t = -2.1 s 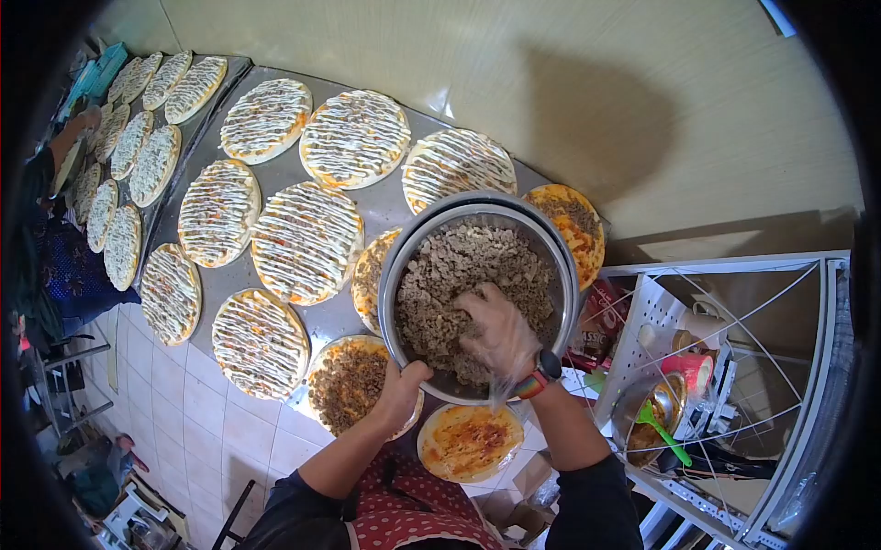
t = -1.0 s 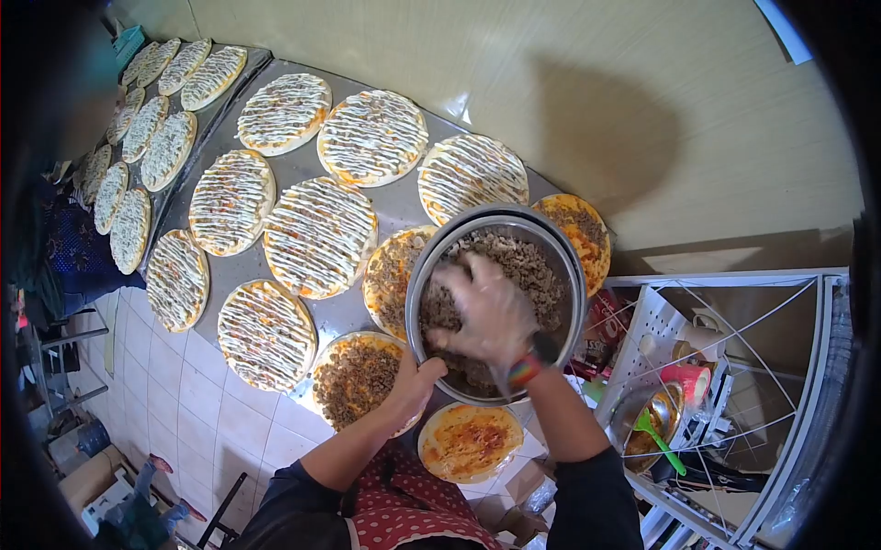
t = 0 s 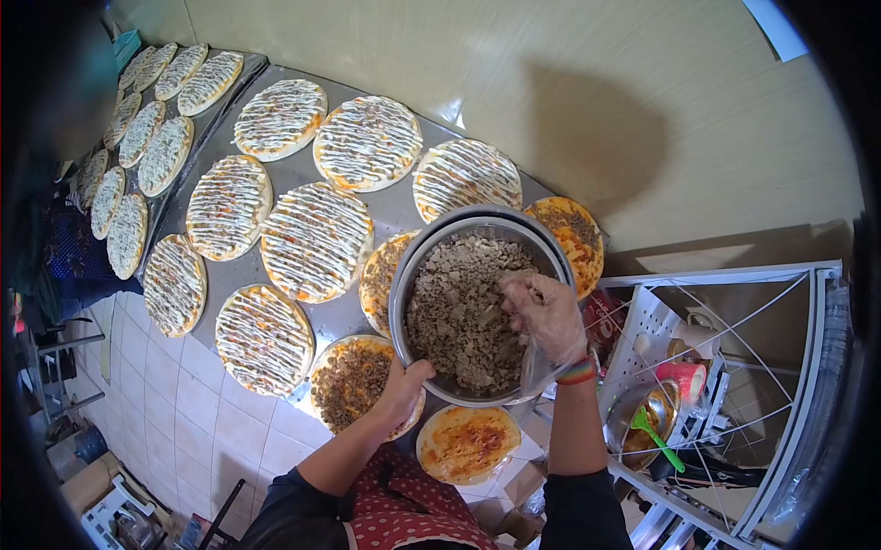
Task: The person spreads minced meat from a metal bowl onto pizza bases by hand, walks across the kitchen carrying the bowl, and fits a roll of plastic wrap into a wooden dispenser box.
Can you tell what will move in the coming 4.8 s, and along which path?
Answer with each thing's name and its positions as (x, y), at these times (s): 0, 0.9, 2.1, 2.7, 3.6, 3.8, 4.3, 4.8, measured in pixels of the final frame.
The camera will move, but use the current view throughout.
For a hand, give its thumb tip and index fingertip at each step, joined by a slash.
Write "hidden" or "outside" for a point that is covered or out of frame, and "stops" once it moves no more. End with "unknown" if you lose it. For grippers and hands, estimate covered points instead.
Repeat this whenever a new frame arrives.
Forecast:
metal bowl of minced meat: (482, 307) (391, 311) (397, 317) (408, 320) (419, 319) (432, 312) (482, 315) (476, 313)
left hand: (432, 369)/(432, 349) (334, 396)/(340, 385) (338, 397)/(346, 380) (349, 396)/(354, 395) (362, 391)/(359, 397) (380, 386)/(378, 381) (434, 376)/(432, 351) (429, 374)/(428, 354)
right hand: (514, 296)/(511, 292) (576, 211)/(577, 209) (558, 265)/(554, 257) (551, 290)/(547, 281) (566, 285)/(565, 280) (590, 278)/(590, 272) (476, 351)/(473, 316) (554, 298)/(548, 290)

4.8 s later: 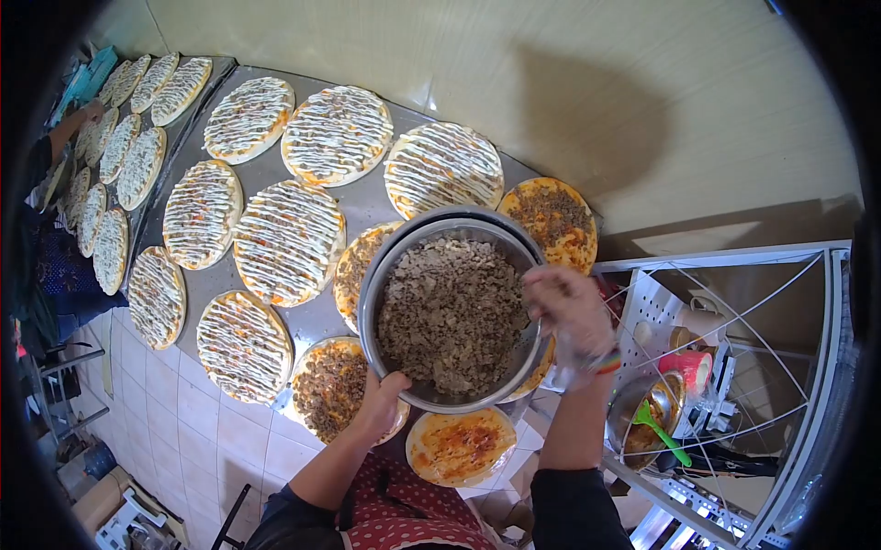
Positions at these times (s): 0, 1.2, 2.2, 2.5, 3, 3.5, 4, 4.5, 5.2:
metal bowl of minced meat: (456, 309) (407, 309) (410, 315) (409, 315) (414, 312) (440, 307) (446, 312) (413, 307) (407, 306)
left hand: (406, 378)/(407, 356) (365, 401)/(351, 390) (363, 397)/(355, 391) (356, 395)/(352, 389) (361, 391)/(359, 377) (392, 382)/(397, 358) (395, 380)/(398, 360) (366, 392)/(364, 389) (356, 387)/(354, 384)
right hand: (538, 290)/(531, 281) (582, 203)/(578, 197) (570, 256)/(567, 246) (552, 277)/(546, 268) (572, 275)/(573, 264) (464, 336)/(465, 311) (541, 294)/(538, 281) (593, 246)/(594, 239) (571, 215)/(575, 211)

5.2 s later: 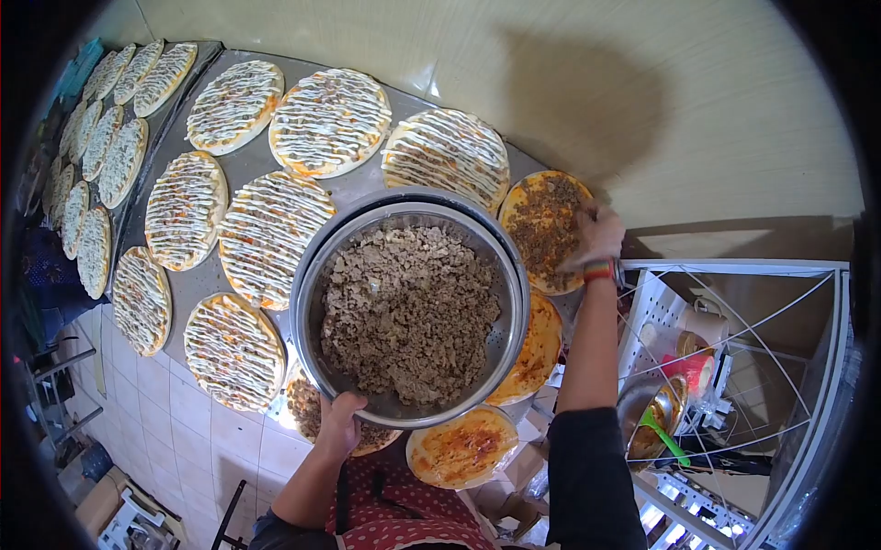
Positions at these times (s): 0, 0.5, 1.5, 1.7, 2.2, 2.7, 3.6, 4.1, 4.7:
metal bowl of minced meat: (409, 311) (399, 311) (400, 320) (399, 322) (404, 331) (416, 347) (389, 422) (413, 436) (439, 428)
left hand: (356, 399)/(354, 395) (354, 403)/(347, 393) (357, 415)/(349, 412) (360, 415)/(349, 410) (360, 423)/(355, 417) (378, 430)/(382, 422) (335, 473)/(335, 442) (357, 485)/(357, 459) (388, 476)/(390, 473)
right hand: (581, 213)/(584, 208) (545, 187)/(545, 182) (550, 275)/(541, 266) (591, 253)/(589, 244) (573, 281)/(572, 275) (547, 347)/(546, 331) (398, 469)/(399, 451) (436, 488)/(437, 471) (533, 432)/(526, 423)

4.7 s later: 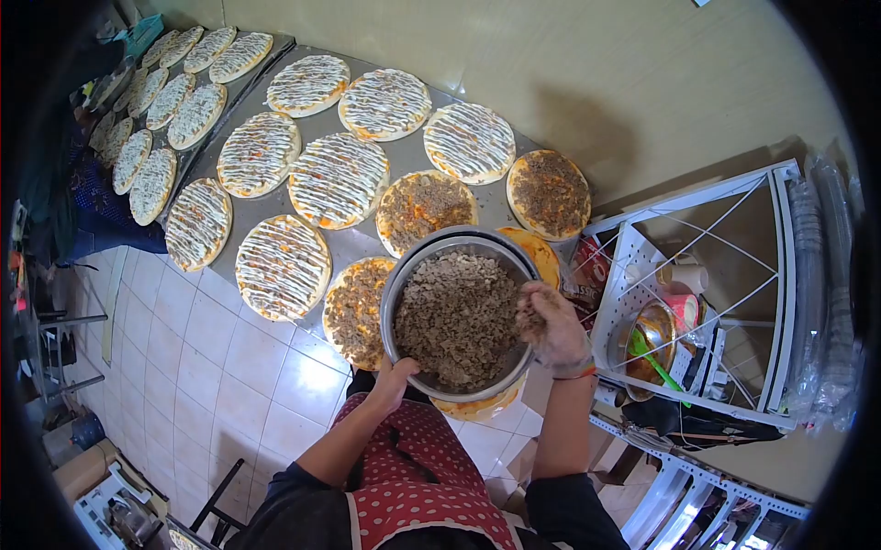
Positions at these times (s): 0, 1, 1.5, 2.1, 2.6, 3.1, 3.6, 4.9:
metal bowl of minced meat: (461, 315) (339, 330) (343, 326) (368, 322) (401, 305) (448, 309) (450, 314) (405, 307)
left hand: (412, 363)/(414, 363) (303, 402)/(303, 392) (304, 402)/(306, 385) (325, 395)/(325, 390) (360, 373)/(364, 363) (404, 364)/(410, 358) (404, 368)/(405, 356) (360, 374)/(364, 354)
right hand: (538, 295)/(532, 291) (498, 250)/(495, 243) (488, 292)/(483, 287) (501, 291)/(495, 287) (497, 309)/(491, 294) (411, 347)/(411, 312) (461, 323)/(460, 308) (545, 258)/(546, 253)

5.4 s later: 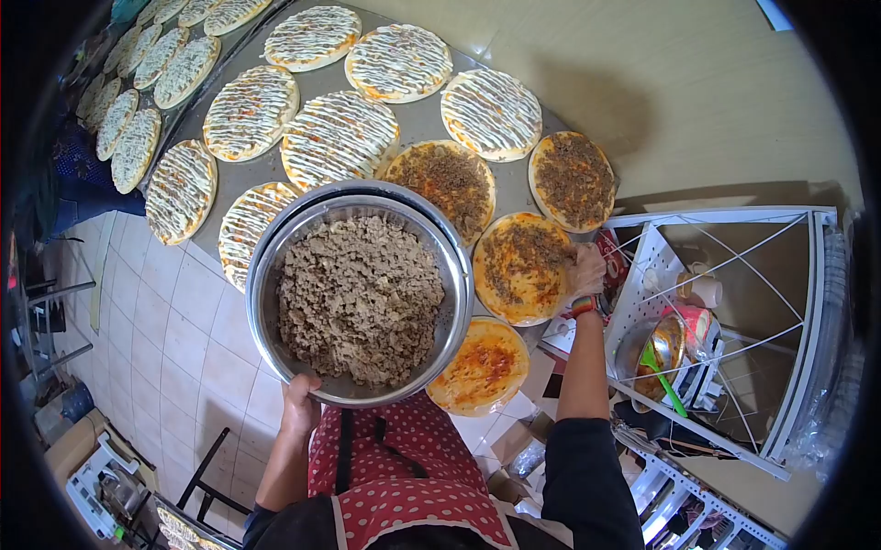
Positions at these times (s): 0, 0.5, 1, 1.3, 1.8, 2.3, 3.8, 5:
metal bowl of minced meat: (361, 296) (364, 297) (361, 296) (362, 297) (368, 294) (383, 292) (360, 289) (353, 286)
left hand: (311, 378)/(314, 368) (311, 375)/(311, 376) (308, 374)/(312, 364) (309, 377)/(311, 360) (312, 374)/(318, 366) (330, 370)/(332, 339) (315, 370)/(315, 352) (306, 366)/(310, 350)
right hand: (570, 260)/(572, 249) (553, 298)/(552, 288) (517, 301)/(515, 290) (514, 295)/(508, 283) (556, 264)/(556, 254) (553, 230)/(549, 222) (547, 228)/(543, 217) (510, 310)/(503, 306)

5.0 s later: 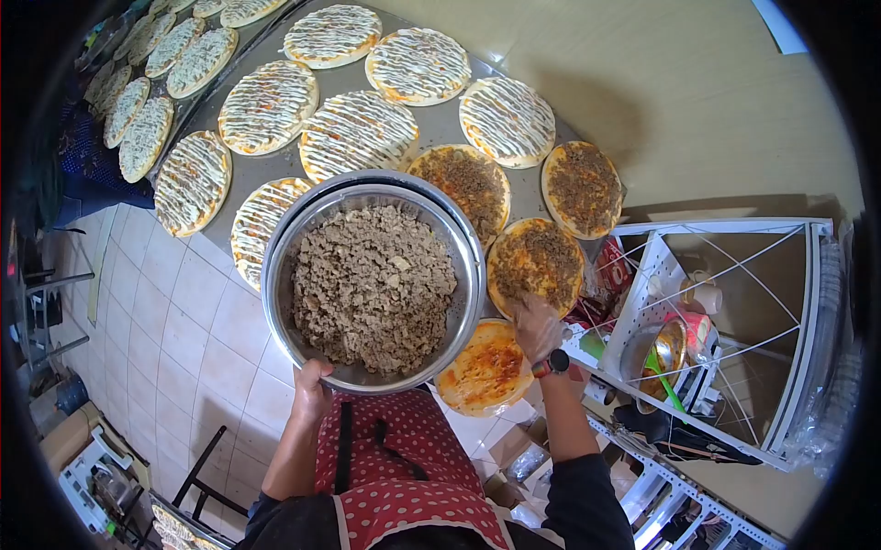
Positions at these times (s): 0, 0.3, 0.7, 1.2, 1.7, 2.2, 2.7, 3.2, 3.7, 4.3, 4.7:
metal bowl of minced meat: (373, 285) (393, 282) (454, 292) (442, 301) (399, 296) (397, 298) (393, 297) (400, 296) (406, 296) (406, 298) (425, 305)
left hand: (324, 364)/(327, 347) (342, 361)/(344, 341) (401, 357)/(404, 347) (386, 364)/(391, 358) (346, 371)/(344, 343) (345, 373)/(345, 351) (342, 372)/(340, 360) (347, 373)/(348, 359) (352, 373)/(353, 363) (354, 372)/(355, 369) (372, 374)/(373, 355)
right hand: (524, 312)/(517, 308) (553, 307)/(551, 299) (463, 331)/(463, 312) (557, 298)/(554, 291) (542, 304)/(542, 296) (543, 237)/(544, 232) (531, 261)/(525, 253) (533, 310)/(526, 305) (549, 318)/(549, 312) (565, 254)/(567, 246) (437, 356)/(463, 300)

